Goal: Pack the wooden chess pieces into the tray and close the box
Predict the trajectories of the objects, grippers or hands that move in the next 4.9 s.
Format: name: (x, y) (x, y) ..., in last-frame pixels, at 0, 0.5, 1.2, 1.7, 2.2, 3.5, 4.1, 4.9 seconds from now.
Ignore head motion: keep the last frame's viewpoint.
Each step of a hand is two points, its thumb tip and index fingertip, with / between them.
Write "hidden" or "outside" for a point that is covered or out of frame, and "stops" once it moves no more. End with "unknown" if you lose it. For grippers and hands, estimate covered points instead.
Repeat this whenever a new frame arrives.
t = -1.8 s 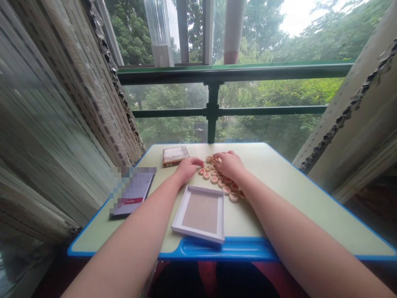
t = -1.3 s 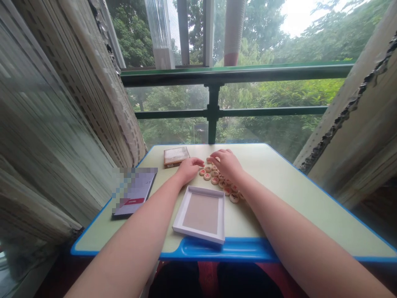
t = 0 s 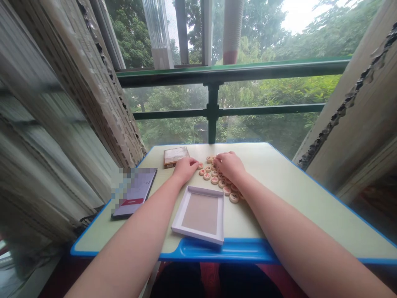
left hand: (198, 164)/(199, 165) (201, 162)/(202, 157) (206, 162)/(206, 156) (205, 160)/(204, 153) (205, 162)/(206, 156) (192, 169)/(195, 166) stops
right hand: (215, 159)/(216, 163) (209, 155)/(208, 161) (210, 154)/(207, 162) (209, 157)/(206, 163) (209, 158)/(204, 163) (217, 161)/(217, 164) (232, 164)/(228, 159) (223, 163)/(223, 161)

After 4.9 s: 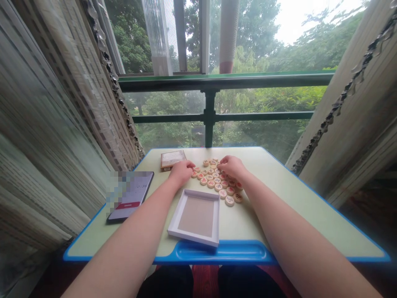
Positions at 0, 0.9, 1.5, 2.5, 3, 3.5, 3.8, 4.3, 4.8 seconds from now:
right hand: (219, 166)/(220, 164) (212, 165)/(213, 165) (216, 165)/(213, 167) (217, 165)/(211, 164) (218, 162)/(213, 156) (208, 164)/(202, 161) (208, 164)/(201, 162) (211, 163)/(205, 162) (208, 168)/(205, 166)

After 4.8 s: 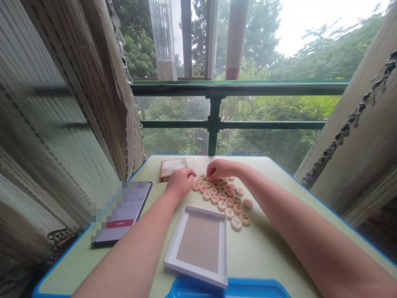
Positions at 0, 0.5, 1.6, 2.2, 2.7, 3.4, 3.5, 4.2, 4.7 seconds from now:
white cardboard tray: (199, 243) (199, 243) (199, 243) (202, 251) (202, 252) (210, 262) stops
left hand: (190, 176)/(196, 177) (190, 176)/(196, 178) (197, 202)/(192, 202) (190, 220)/(191, 215) (193, 218)/(191, 213) (192, 223)/(195, 217) (191, 224)/(194, 218) (194, 220)/(194, 216) (195, 200)/(193, 202)
right hand: (211, 180)/(208, 177) (215, 172)/(209, 168) (214, 176)/(217, 175) (206, 206)/(205, 203) (215, 184)/(212, 185) (238, 177)/(239, 180) (241, 174)/(242, 177) (234, 185)/(232, 183) (232, 185)/(232, 187)

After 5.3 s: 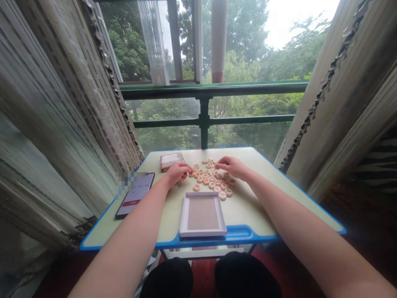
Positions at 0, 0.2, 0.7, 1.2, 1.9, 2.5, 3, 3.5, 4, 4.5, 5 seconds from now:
round wooden chess piece: (197, 187) (197, 187) (193, 201) (193, 203) (194, 195) (190, 196) stops
left hand: (191, 171)/(192, 173) (192, 177)/(194, 177) (196, 182)/(193, 182) (190, 197)/(190, 195) (188, 191)/(186, 190) stops
right hand: (216, 166)/(216, 165) (208, 169)/(205, 169) (194, 203)/(192, 203) (197, 205)/(194, 203) (197, 196)/(196, 195) (194, 196)/(194, 195) (191, 197)/(190, 196) (197, 183)/(193, 184) (199, 183)/(198, 187) (198, 186)/(198, 184) (197, 181)/(195, 178)

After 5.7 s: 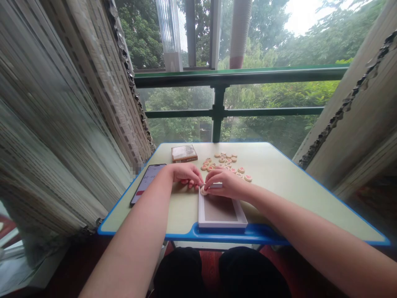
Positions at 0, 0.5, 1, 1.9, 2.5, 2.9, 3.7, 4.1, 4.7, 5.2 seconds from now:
round wooden chess piece: hidden hidden hidden hidden hidden (215, 205) (210, 203) (205, 199) stops
left hand: (201, 184)/(202, 185) (199, 184)/(202, 185) (199, 185)/(202, 185) (206, 165)/(199, 169) (205, 168)/(198, 170) (204, 178)/(201, 178) (205, 182)/(202, 182) stops
right hand: (206, 190)/(205, 190) (206, 190)/(206, 190) (207, 190)/(207, 190) (242, 170)/(240, 169) (232, 169)/(230, 170) (217, 207)/(217, 203) (214, 206)/(215, 201) (209, 200)/(209, 197) (207, 197)/(214, 198) (210, 197)/(214, 198)

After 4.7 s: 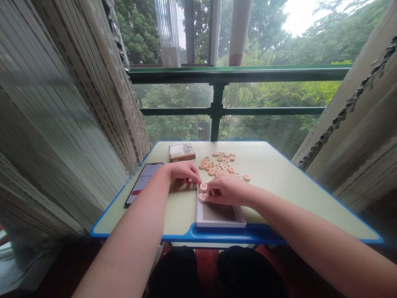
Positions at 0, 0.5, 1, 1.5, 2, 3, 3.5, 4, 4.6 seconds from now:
round wooden chess piece: (203, 197) (203, 197) (204, 198) (204, 198) (204, 198) (204, 198) (204, 198) (204, 198) (204, 205)
right hand: (206, 198)/(213, 198) (209, 197)/(212, 199) (209, 189)/(207, 187) (231, 156)/(228, 157) (249, 156)/(246, 157) (205, 193)/(207, 191) (207, 192)/(208, 190) (204, 192)/(203, 188) (210, 207)/(206, 207)

